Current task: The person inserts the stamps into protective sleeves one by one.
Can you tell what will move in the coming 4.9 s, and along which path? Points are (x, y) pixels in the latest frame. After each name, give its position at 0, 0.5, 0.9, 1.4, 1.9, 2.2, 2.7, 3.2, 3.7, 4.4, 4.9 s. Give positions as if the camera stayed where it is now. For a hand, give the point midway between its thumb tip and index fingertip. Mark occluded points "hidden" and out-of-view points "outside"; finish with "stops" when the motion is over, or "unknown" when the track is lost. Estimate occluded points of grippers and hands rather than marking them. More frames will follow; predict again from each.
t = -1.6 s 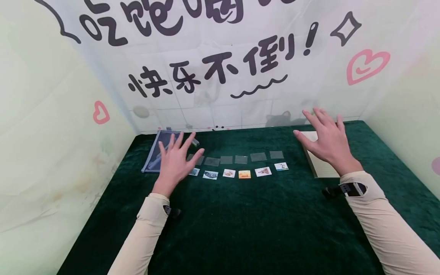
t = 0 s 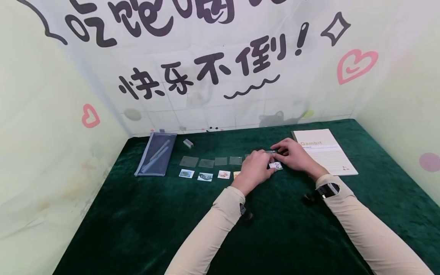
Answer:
white and blue stamp: (276, 166) (277, 166) (272, 162) (245, 157) stops
clear plastic stamp sleeve: (272, 154) (272, 154) (272, 155) (264, 155) (255, 159) stops
left hand: (276, 167) (277, 164) (270, 158) (244, 153) (243, 151) (244, 152) (243, 152) (243, 153) stops
right hand: (274, 152) (276, 153) (276, 153) (269, 153) (258, 160) (258, 162) stops

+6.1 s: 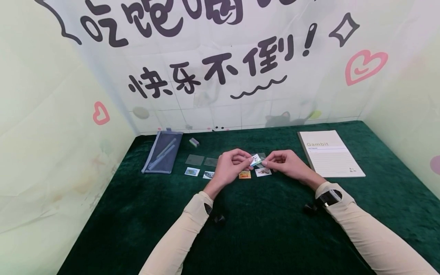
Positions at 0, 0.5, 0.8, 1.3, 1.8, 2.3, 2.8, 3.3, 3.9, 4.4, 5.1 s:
white and blue stamp: (255, 160) (256, 162) (256, 162) (258, 163) (257, 163) (259, 165) (260, 167) (261, 167) (262, 167) (262, 167) (276, 163)
clear plastic stamp sleeve: (259, 163) (260, 162) (260, 163) (260, 163) (259, 163) (260, 165) (261, 167) (262, 167) (262, 167) (262, 167) (276, 163)
left hand: (253, 159) (253, 160) (255, 159) (255, 161) (256, 160) (257, 162) (257, 164) (257, 165) (258, 165) (259, 166) (263, 171)
right hand: (266, 164) (267, 163) (267, 162) (268, 162) (267, 162) (265, 164) (264, 164) (264, 164) (264, 164) (265, 165) (275, 159)

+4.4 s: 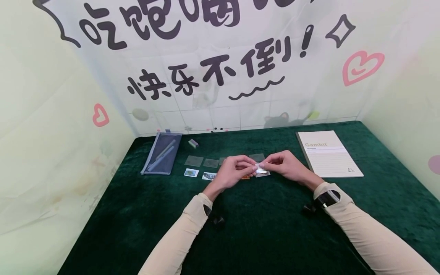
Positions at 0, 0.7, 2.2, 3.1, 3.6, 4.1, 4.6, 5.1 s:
white and blue stamp: (260, 168) (274, 164) (278, 165) stops
clear plastic stamp sleeve: (261, 168) (274, 164) (278, 165) stops
white stamp with reddish-brown picture: (263, 174) (263, 174) (260, 167) (259, 167) (256, 165) (252, 161) stops
clear plastic stamp sleeve: (256, 157) (256, 157) (256, 157) (256, 160) (262, 161) stops
left hand: (257, 167) (261, 171) (259, 167) (257, 167) (255, 165) (251, 162) stops
right hand: (263, 166) (273, 159) (274, 159) (261, 157) (267, 157) stops

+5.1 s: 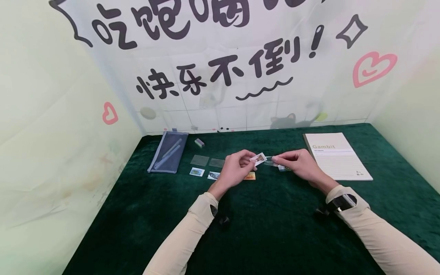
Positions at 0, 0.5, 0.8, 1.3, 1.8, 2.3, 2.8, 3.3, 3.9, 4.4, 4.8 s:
white stamp with reddish-brown picture: (258, 159) (260, 160) (259, 160) (260, 160) (260, 161) (260, 162) (263, 164) (266, 163) stops

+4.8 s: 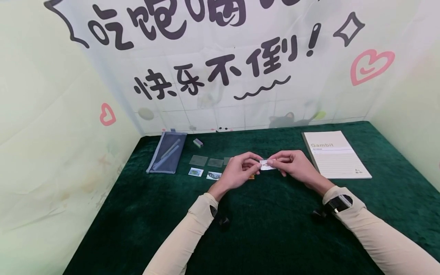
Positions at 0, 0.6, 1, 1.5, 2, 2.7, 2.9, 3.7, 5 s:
orange stamp: (251, 177) (251, 177) (251, 177) (251, 177) (248, 175) (246, 171) stops
clear plastic stamp sleeve: hidden hidden hidden (245, 160) (245, 160) (245, 160) (245, 160) (248, 161) (261, 176)
left hand: (262, 163) (263, 164) (259, 163) (248, 172) (250, 174) (247, 167) stops
right hand: (271, 161) (271, 160) (271, 160) (271, 159) (270, 161) (261, 158) (252, 156) (250, 159) (264, 175)

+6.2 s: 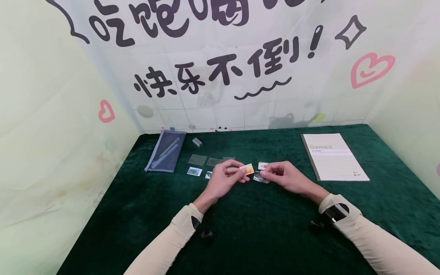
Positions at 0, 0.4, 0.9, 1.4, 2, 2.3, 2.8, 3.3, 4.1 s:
orange stamp: (247, 170) (249, 169) (250, 171) (250, 174) (252, 176) (254, 177) (256, 176) stops
left hand: (246, 169) (248, 169) (249, 170) (250, 172) stops

